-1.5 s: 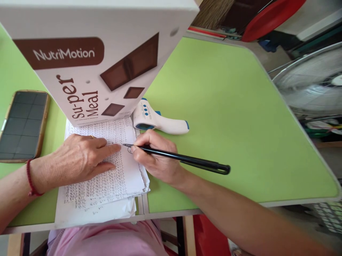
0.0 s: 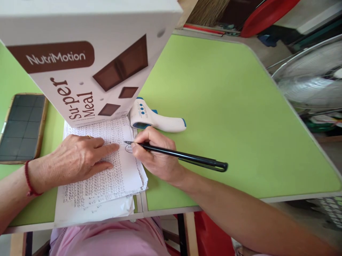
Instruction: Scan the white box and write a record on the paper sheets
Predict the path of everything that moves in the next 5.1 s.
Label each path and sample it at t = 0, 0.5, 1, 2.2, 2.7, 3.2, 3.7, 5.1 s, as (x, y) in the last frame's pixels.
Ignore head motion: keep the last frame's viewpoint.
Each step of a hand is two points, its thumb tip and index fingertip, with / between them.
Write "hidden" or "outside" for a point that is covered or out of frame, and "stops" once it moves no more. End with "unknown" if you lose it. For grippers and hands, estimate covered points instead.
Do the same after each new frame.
white NutriMotion Super Meal box: (92, 65) (92, 65) (92, 65) (91, 71) (98, 91) (99, 92) (108, 91) (110, 91)
black pen: (176, 154) (179, 152) (175, 154) (110, 175) (108, 178) (105, 183) stops
white and blue handheld scanner: (155, 119) (155, 119) (155, 119) (155, 119) (155, 119) (158, 114) (136, 167) (130, 169)
left hand: (113, 162)/(115, 148) (113, 162)/(115, 148) (113, 162)/(116, 148) (83, 110)/(56, 69) (93, 121)/(85, 95) (94, 121)/(86, 100) (98, 124)/(91, 106) (98, 128)/(91, 105)
right hand: (134, 143)/(142, 151) (134, 143)/(143, 151) (132, 144)/(139, 151) (131, 155)/(123, 154) (132, 158)/(126, 156) (151, 125)/(155, 110) (127, 183)/(135, 177) (120, 186)/(126, 177)

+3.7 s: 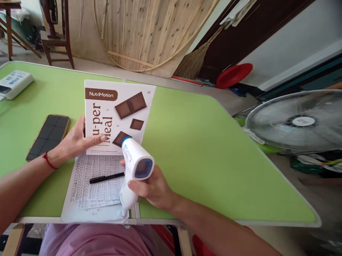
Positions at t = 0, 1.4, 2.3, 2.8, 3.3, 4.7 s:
white NutriMotion Super Meal box: (118, 118) (119, 118) (118, 118) (117, 117) (118, 118) (107, 102)
white and blue handheld scanner: (134, 171) (129, 168) (128, 167) (128, 167) (139, 168) (156, 136)
left hand: (109, 138)/(105, 126) (109, 141)/(105, 125) (109, 141)/(106, 128) (110, 140)/(104, 127) (108, 140)/(103, 124) (102, 144)/(95, 128)
right hand: (126, 184)/(132, 182) (122, 181)/(125, 181) (119, 185)/(124, 179) (120, 186)/(125, 179) (129, 188)/(135, 182) (129, 177)/(127, 172)

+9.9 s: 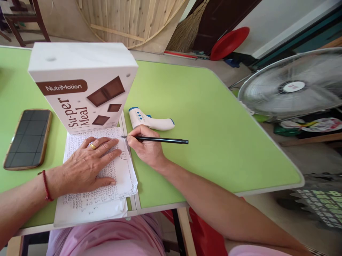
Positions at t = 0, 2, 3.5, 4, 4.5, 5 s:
white NutriMotion Super Meal box: (88, 88) (85, 95) (103, 112) stops
black pen: (155, 139) (111, 167) (100, 174) stops
white and blue handheld scanner: (149, 122) (149, 122) (124, 168) (121, 170) stops
left hand: (116, 180)/(120, 153) (83, 121)/(72, 101) (94, 133)/(85, 116) (95, 134)/(87, 117) (96, 133)/(86, 116) (98, 135)/(93, 123)
right hand: (130, 136)/(131, 141) (122, 166)/(116, 163) (118, 187)/(117, 170) (115, 186)/(110, 172) (116, 185)/(111, 172) (117, 184)/(112, 172)

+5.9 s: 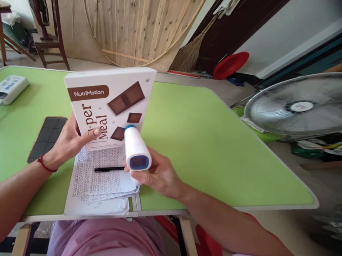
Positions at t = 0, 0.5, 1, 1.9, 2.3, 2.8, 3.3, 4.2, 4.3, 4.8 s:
white NutriMotion Super Meal box: (109, 109) (105, 106) (104, 103) stops
black pen: (115, 169) (115, 169) (115, 169) (157, 148) (153, 148) (152, 149) (153, 148) stops
white and blue handheld scanner: (137, 153) (144, 135) (148, 135) stops
left hand: (103, 130)/(95, 115) (96, 127)/(89, 108) (98, 138)/(90, 123) (115, 171)/(122, 156) stops
right hand: (131, 174)/(129, 157) (144, 142)/(140, 129) (133, 164)/(131, 162) (132, 148)/(133, 146) (133, 145)/(133, 149) (132, 146)/(133, 149) (133, 145)/(134, 149) (133, 145)/(135, 148) stops

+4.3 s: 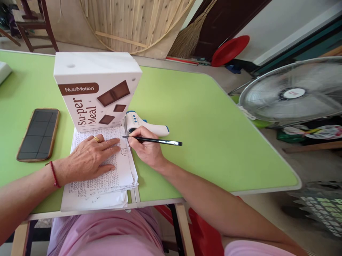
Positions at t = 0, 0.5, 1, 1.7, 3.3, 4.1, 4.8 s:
black pen: (152, 140) (154, 140) (155, 139) (155, 139) (130, 181) (131, 175) (119, 155)
left hand: (114, 165)/(120, 150) (113, 165)/(119, 149) (113, 165)/(119, 150) (113, 165)/(119, 149) (96, 118)/(87, 96) (95, 118)/(81, 98) (95, 121)/(88, 101)
right hand: (131, 137)/(133, 141) (132, 137)/(135, 141) (133, 137)/(135, 140) (133, 136)/(135, 141) (114, 197)/(113, 175) (114, 190)/(109, 166) (129, 155)/(122, 149)

